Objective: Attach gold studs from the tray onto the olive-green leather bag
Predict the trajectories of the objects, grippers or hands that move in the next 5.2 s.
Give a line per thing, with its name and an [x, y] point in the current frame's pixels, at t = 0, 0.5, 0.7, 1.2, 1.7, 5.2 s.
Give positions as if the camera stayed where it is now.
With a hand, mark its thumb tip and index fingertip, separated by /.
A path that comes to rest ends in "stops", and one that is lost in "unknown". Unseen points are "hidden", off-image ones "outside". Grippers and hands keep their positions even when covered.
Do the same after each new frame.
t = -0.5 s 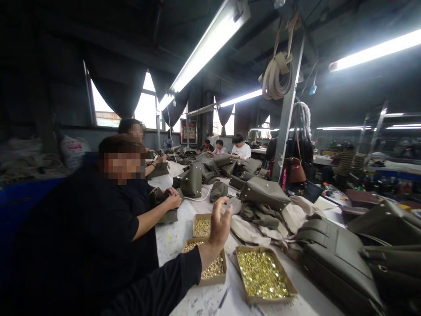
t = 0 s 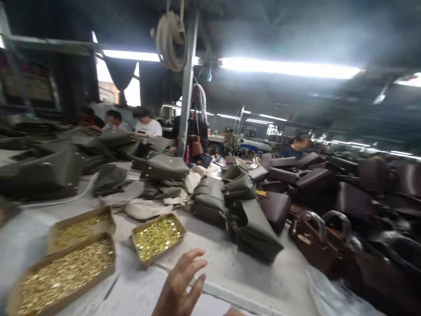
olive-green leather bag: [255, 228] [255, 228] [255, 228] [263, 233] [227, 298] hidden
left hand: [200, 277]/[207, 266] [184, 253]/[188, 248] [185, 254]/[189, 249] [183, 255]/[187, 249] [178, 253]/[185, 235] [116, 233]/[128, 222]

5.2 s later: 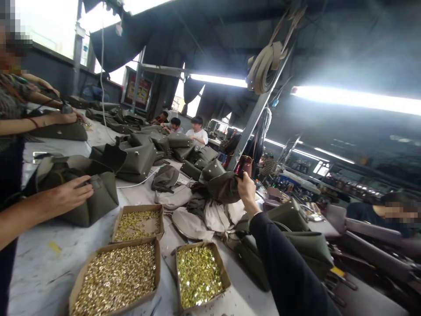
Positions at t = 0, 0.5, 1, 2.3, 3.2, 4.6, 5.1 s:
olive-green zippered pouch: [225, 187] [303, 228] outside hidden outside hidden hidden
right hand: [239, 177]/[240, 177] [349, 240]/[343, 235] unknown

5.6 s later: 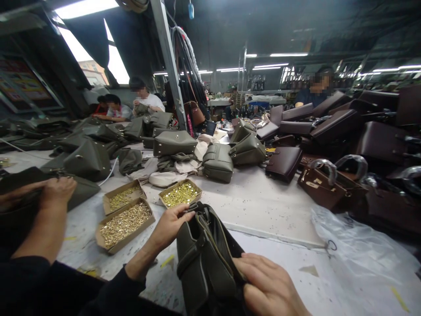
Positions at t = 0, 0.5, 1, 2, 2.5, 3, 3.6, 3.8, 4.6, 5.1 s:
olive-green leather bag: [207, 263] [216, 261] [217, 266] [211, 246] [212, 249] [219, 263] [213, 267] [215, 269] stops
olive-green zippered pouch: [216, 250] [220, 239] [216, 239] [218, 241] [208, 230] [215, 241] [211, 245] [212, 245] [214, 245] [212, 251]
left hand: [195, 213]/[197, 214] [194, 213]/[197, 209] [194, 215]/[196, 209] [201, 218]/[203, 221] [196, 208]/[199, 202] [202, 205]/[204, 198] [199, 204]/[202, 198] [199, 203]/[202, 198] [202, 205]/[206, 202] [202, 210]/[203, 196]
right hand: [245, 287]/[242, 296] [227, 266]/[230, 253] [213, 261]/[224, 252] outside outside [218, 227]/[217, 220] [233, 227]/[218, 211] [239, 220]/[224, 207] [222, 214]/[218, 208] [218, 212]/[215, 211]

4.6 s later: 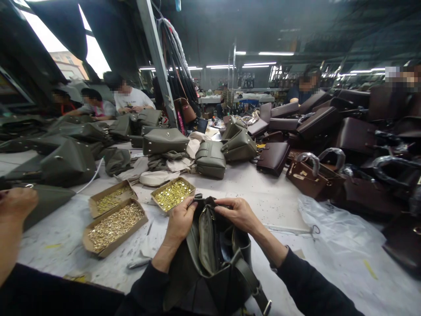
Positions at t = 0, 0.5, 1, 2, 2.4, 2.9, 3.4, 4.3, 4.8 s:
olive-green zippered pouch: [209, 239] [207, 244] [206, 247] [203, 253] [202, 251] [202, 243] [203, 236] [205, 234] [202, 252]
left hand: [196, 202]/[199, 198] [196, 206]/[197, 192] [204, 206]/[208, 201] [199, 206]/[198, 212] [197, 204]/[195, 210] [190, 202]/[187, 206] [184, 201]/[182, 202] [187, 201]/[185, 204] [194, 211]/[199, 212]
right hand: [216, 209]/[212, 203] [212, 207]/[209, 206] [207, 209]/[205, 209] [201, 211]/[211, 220] [207, 214]/[207, 214] [216, 215]/[217, 212] [225, 219]/[221, 216] [230, 216]/[221, 218] [235, 248]/[218, 258]

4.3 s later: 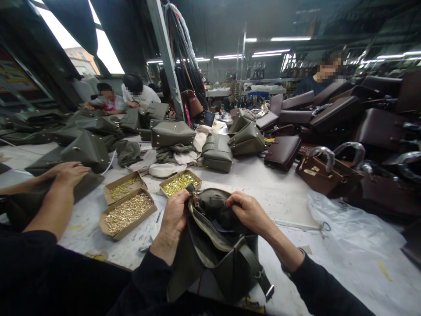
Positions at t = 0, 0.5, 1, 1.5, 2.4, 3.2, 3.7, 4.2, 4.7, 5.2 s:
olive-green leather bag: [214, 252] [215, 255] [215, 255] [212, 253] [196, 238] [194, 239] [194, 240] [194, 243] [203, 249] [213, 246]
olive-green zippered pouch: [210, 224] [208, 241] [206, 241] [205, 240] [198, 232] [199, 231] [199, 231] [201, 234] [208, 237] [213, 232]
small gold stud: hidden hidden hidden hidden hidden hidden [182, 187] [176, 176] [204, 201] [211, 204]
left hand: [194, 192]/[192, 195] [201, 201]/[205, 203] [198, 202]/[204, 200] [195, 207]/[201, 203] [192, 213]/[201, 210] [191, 214]/[199, 213] [190, 215]/[199, 213] [191, 214]/[200, 212] [197, 210]/[202, 208] [206, 209]/[208, 209]
right hand: [236, 208]/[227, 210] [240, 239]/[224, 247] [234, 228]/[224, 236] [232, 225]/[224, 232] [182, 195]/[183, 191] [180, 196]/[182, 192] [180, 190]/[183, 188] [171, 177]/[176, 178] [205, 202]/[208, 203] [210, 206]/[212, 205]

